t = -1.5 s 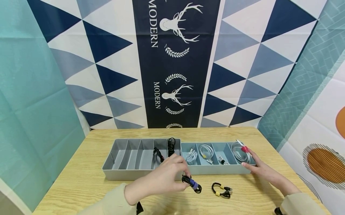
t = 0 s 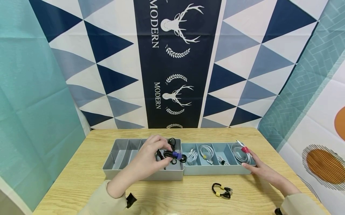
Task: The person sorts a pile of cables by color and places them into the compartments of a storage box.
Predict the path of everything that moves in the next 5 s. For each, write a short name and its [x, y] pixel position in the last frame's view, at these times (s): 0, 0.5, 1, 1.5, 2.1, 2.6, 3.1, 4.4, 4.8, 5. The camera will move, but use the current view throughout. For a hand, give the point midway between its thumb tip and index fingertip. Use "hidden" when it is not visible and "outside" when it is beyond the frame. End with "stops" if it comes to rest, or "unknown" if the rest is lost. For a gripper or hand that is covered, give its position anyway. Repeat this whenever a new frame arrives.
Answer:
black cable with purple tie: [176, 155] [168, 152] [161, 148] [156, 146] [148, 145] [144, 146] [145, 147] [146, 152] stops
left hand: [177, 156] [170, 152] [163, 150] [158, 147] [150, 146] [146, 147] [147, 148] [151, 152] stops

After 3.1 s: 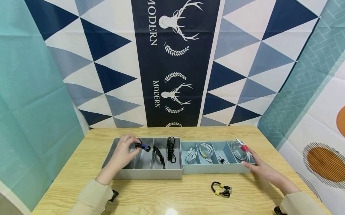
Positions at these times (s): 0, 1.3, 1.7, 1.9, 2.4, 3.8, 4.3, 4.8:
black cable with purple tie: [143, 146] [145, 151] [145, 153] stops
left hand: [145, 147] [149, 151] [150, 153] [151, 153] [151, 153] [151, 146] [153, 145] [158, 146]

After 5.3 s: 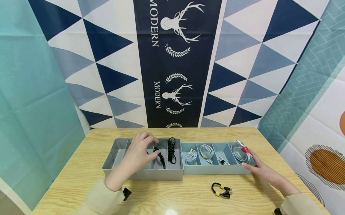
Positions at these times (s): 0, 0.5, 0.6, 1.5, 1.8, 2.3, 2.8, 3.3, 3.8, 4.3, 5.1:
left hand: [164, 148] [174, 151] [176, 152] [191, 161] [196, 165] [203, 171] [208, 176] [213, 182] [216, 184] [218, 188] [222, 189]

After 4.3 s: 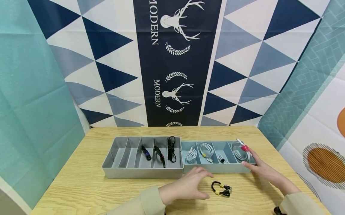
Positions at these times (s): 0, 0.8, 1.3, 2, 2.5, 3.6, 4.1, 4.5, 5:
left hand: [218, 187] [222, 188] [223, 189] [225, 194] [226, 193] [225, 194] [222, 193] [221, 191] [221, 190]

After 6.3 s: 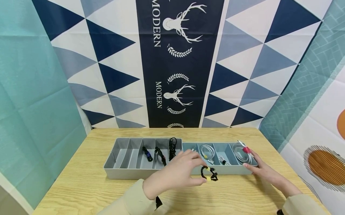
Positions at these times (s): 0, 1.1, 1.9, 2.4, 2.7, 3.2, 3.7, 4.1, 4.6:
black cable with yellow ties: [209, 174] [182, 154] [159, 145] [146, 143] [141, 142] [133, 143] [130, 146] [130, 149] [130, 151]
left hand: [212, 174] [185, 156] [162, 147] [149, 145] [143, 144] [136, 146] [133, 150] [133, 152] [133, 153]

